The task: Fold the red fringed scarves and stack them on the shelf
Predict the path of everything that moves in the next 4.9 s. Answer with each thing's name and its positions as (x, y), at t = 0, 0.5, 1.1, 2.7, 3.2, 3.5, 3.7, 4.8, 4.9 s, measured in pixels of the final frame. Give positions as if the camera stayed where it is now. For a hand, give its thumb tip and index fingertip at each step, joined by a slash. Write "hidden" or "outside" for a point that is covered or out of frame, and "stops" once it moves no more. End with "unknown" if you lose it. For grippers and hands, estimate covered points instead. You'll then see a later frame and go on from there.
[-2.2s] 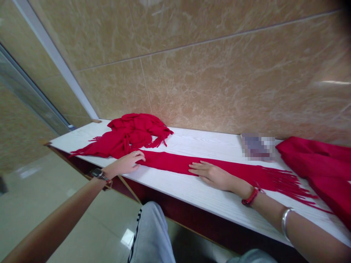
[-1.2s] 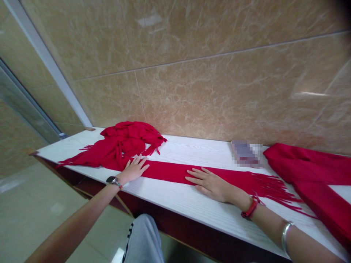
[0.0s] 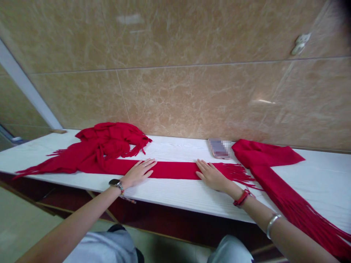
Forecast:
red fringed scarf: (159, 169) (154, 172) (154, 170) (154, 169) (159, 169) (143, 169) (143, 170) (164, 171) (164, 170)
left hand: (153, 171)/(158, 163) (154, 172)/(158, 164) (154, 173)/(159, 164) (144, 171)/(145, 162) (157, 177)/(159, 165) (139, 173)/(141, 163) (138, 173)/(140, 163) (181, 167)/(183, 166) (177, 166)/(177, 166)
right hand: (197, 173)/(195, 163) (203, 167)/(204, 158) (170, 176)/(169, 165) (215, 177)/(209, 167) (172, 180)/(168, 169) (160, 180)/(154, 171) (161, 180)/(155, 172) (201, 180)/(198, 181) (197, 179)/(194, 180)

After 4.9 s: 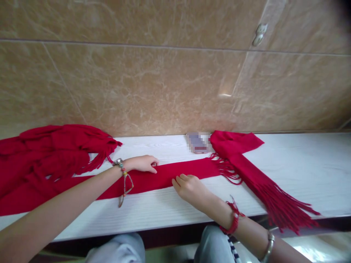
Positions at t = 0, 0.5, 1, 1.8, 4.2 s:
red fringed scarf: (138, 182) (136, 180) (137, 177) (137, 179) (132, 169)
left hand: (155, 173)/(154, 172) (155, 170)/(155, 170) (159, 165)/(158, 166) (166, 157)/(168, 155) (184, 160)/(197, 160)
right hand: (178, 185)/(175, 186) (165, 184)/(162, 186) (160, 186)/(155, 186) (166, 175)/(160, 167) (212, 166)/(204, 162)

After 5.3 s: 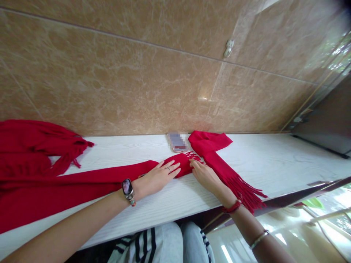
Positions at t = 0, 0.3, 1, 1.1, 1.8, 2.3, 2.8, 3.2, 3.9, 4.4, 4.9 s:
red fringed scarf: (101, 181) (100, 182) (103, 180) (103, 180) (86, 186) (103, 184) (95, 186) (99, 190) (102, 190) (101, 190) (107, 188)
left hand: (166, 174)/(181, 171) (167, 175)/(181, 171) (176, 173)/(176, 159) (176, 173)/(176, 159) (146, 187)/(145, 169) (103, 188)/(113, 168) (76, 183)/(88, 179) (74, 200)/(88, 201) (81, 207)/(101, 198) (65, 204)/(93, 195) (90, 202)/(97, 201)
right hand: (194, 167)/(188, 166) (194, 168)/(188, 165) (181, 164)/(175, 157) (181, 165)/(176, 157) (185, 166)/(180, 163) (130, 184)/(122, 178) (134, 177)/(129, 181) (138, 185)/(126, 187) (141, 187)/(125, 184) (139, 191)/(127, 186) (139, 187)/(132, 186)

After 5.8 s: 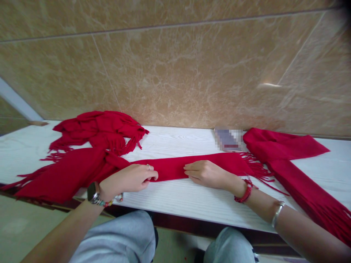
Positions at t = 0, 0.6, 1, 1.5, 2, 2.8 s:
red fringed scarf: (160, 169) (169, 168) (167, 168) (166, 168) (165, 168) (147, 166)
left hand: (148, 179)/(154, 181) (165, 181)/(169, 166) (154, 175)/(157, 177) (154, 174)/(161, 176) (153, 176)/(161, 178) (171, 177)/(174, 164)
right hand: (189, 177)/(184, 177) (186, 185)/(176, 169) (188, 176)/(178, 171) (192, 175)/(178, 172) (193, 175)/(179, 172) (188, 174)/(178, 163)

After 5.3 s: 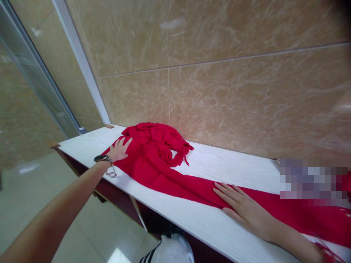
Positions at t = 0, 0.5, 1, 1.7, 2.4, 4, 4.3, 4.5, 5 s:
red fringed scarf: (178, 185) (179, 183) (178, 183) (182, 186) (186, 185) stops
left hand: (128, 152)/(132, 138) (150, 163)/(157, 163) (142, 173)/(152, 176) (164, 187)/(169, 188) (201, 206)/(206, 191) (211, 195)/(212, 181) (212, 195)/(212, 181) (213, 195)/(213, 181) (215, 196)/(212, 181)
right hand: (223, 210)/(212, 190) (224, 207)/(212, 190) (226, 207)/(211, 197) (227, 207)/(212, 198) (230, 221)/(214, 199) (302, 224)/(292, 203) (312, 222)/(312, 203) (272, 220)/(261, 197) (246, 214)/(234, 208)

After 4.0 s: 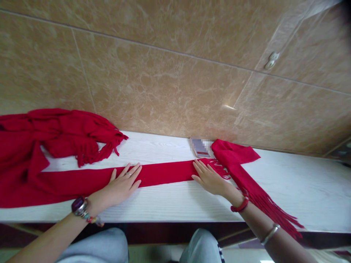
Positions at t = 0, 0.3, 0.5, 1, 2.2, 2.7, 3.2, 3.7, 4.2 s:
red fringed scarf: (110, 178) (109, 178) (109, 178) (107, 179) (121, 179) (124, 179) (127, 179) (138, 166) (130, 160)
left hand: (137, 181)/(141, 168) (138, 181)/(142, 168) (138, 180)/(142, 168) (140, 181)/(141, 168) (152, 167)/(152, 168) (152, 168)/(151, 169) (155, 166)/(152, 168) (172, 147)/(169, 149) (206, 139)/(205, 141)
right hand: (193, 177)/(191, 167) (197, 175)/(199, 163) (177, 183)/(173, 169) (161, 186)/(153, 185) (160, 183)/(161, 185) (161, 178)/(162, 184) (162, 178)/(161, 183) (178, 164)/(174, 162) (214, 154)/(208, 151)

